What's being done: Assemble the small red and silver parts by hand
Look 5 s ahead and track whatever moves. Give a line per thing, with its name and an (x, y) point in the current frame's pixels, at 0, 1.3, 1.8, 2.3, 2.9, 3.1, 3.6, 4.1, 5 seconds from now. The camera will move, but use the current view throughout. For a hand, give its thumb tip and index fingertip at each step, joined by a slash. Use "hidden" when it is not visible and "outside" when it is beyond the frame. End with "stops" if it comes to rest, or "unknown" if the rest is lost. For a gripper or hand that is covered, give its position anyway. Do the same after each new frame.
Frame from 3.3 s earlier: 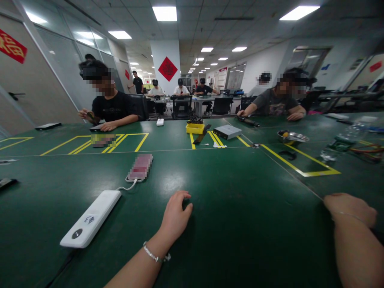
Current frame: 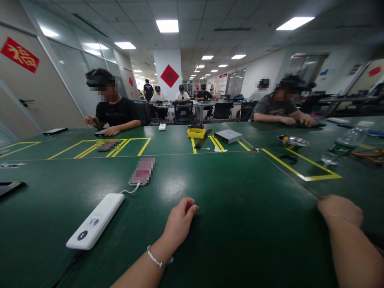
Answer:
left hand: (194, 206)/(196, 206) (197, 207)/(200, 211) (199, 216)/(199, 212) (197, 207)/(202, 208) (199, 213)/(200, 205) (198, 214)/(197, 208) (201, 214)/(199, 214) (200, 213)/(197, 213) (201, 216)/(202, 208)
right hand: (317, 196)/(321, 202) (208, 215)/(207, 210) (208, 213)/(207, 210) (208, 215)/(207, 208) (209, 214)/(212, 209) (209, 211)/(208, 207) (203, 211)/(201, 205) (208, 217)/(199, 200) (209, 202)/(206, 198)

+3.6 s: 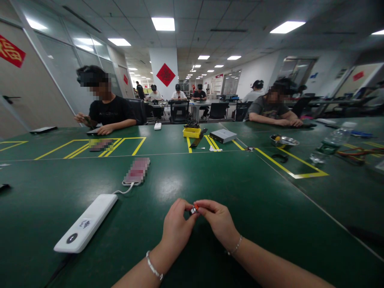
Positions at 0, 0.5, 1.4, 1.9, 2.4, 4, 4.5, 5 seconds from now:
left hand: (195, 213)/(193, 213) (194, 212)/(191, 212) (195, 215)/(196, 207) (183, 203)/(183, 196) (185, 207)/(188, 202) (190, 215)/(195, 204) stops
right hand: (197, 210)/(195, 204) (202, 215)/(193, 199) (203, 200)/(200, 197) (309, 190)/(309, 188) unknown

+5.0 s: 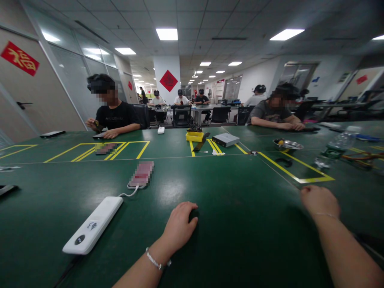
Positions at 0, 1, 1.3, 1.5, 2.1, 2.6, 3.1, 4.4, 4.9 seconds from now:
small silver metal part: hidden (184, 201) (186, 200) (187, 199) (191, 202) (192, 207) (195, 208) hidden hidden
left hand: (195, 219)/(199, 208) (182, 198)/(187, 209) (184, 198)/(186, 204) (187, 200)/(186, 200) (189, 202)/(193, 200) (193, 211)/(193, 204) (197, 211)/(197, 206) (183, 205)/(186, 201) (183, 206)/(186, 203)

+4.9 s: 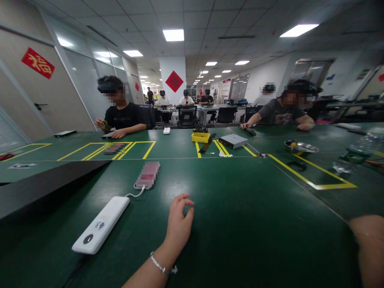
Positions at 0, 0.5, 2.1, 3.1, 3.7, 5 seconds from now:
small silver metal part: hidden hidden hidden hidden (210, 219) (202, 212)
left hand: (189, 209)/(193, 206) (191, 210)/(194, 206) (203, 222)/(208, 214) (203, 220)/(206, 212) (210, 227)/(209, 222) (202, 218)/(202, 211)

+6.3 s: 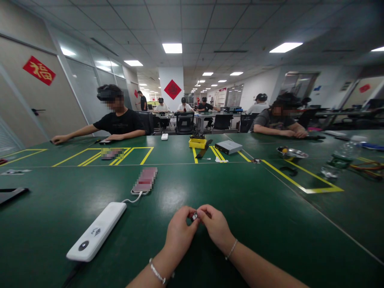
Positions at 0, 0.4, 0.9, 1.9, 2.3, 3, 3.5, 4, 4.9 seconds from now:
small silver metal part: (195, 217) (195, 217) (192, 219) (197, 219) hidden hidden hidden (359, 229) (359, 229)
small red plastic part: hidden (198, 214) (198, 214) (197, 214) hidden hidden hidden (352, 224) (352, 224)
left hand: (197, 218)/(197, 218) (197, 218)/(196, 219) (193, 216)/(194, 217) (196, 222)/(198, 214) (197, 226)/(199, 217) (190, 216)/(191, 211) (189, 219)/(192, 214) (191, 221)/(195, 214) (199, 231)/(201, 215)
right hand: (198, 211)/(197, 214) (198, 211)/(196, 218) (195, 214)/(192, 214) (199, 213)/(195, 215) (195, 218)/(197, 222) (319, 207)/(316, 207) unknown

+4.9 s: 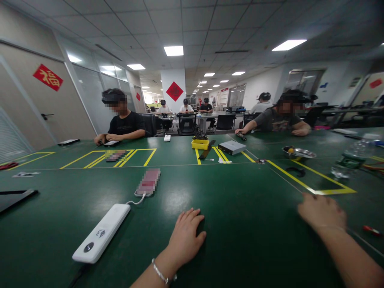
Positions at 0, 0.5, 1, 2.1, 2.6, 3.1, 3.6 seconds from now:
small silver metal part: hidden hidden hidden (191, 207) (198, 212) (199, 215) (204, 219)
small red plastic part: hidden hidden (344, 220) hidden (239, 196) (212, 216) (208, 216)
left hand: (203, 234)/(205, 217) (203, 234)/(205, 218) (203, 232)/(204, 216) (193, 208)/(193, 208) (199, 213)/(199, 214) (201, 219)/(199, 211) (204, 222)/(204, 220)

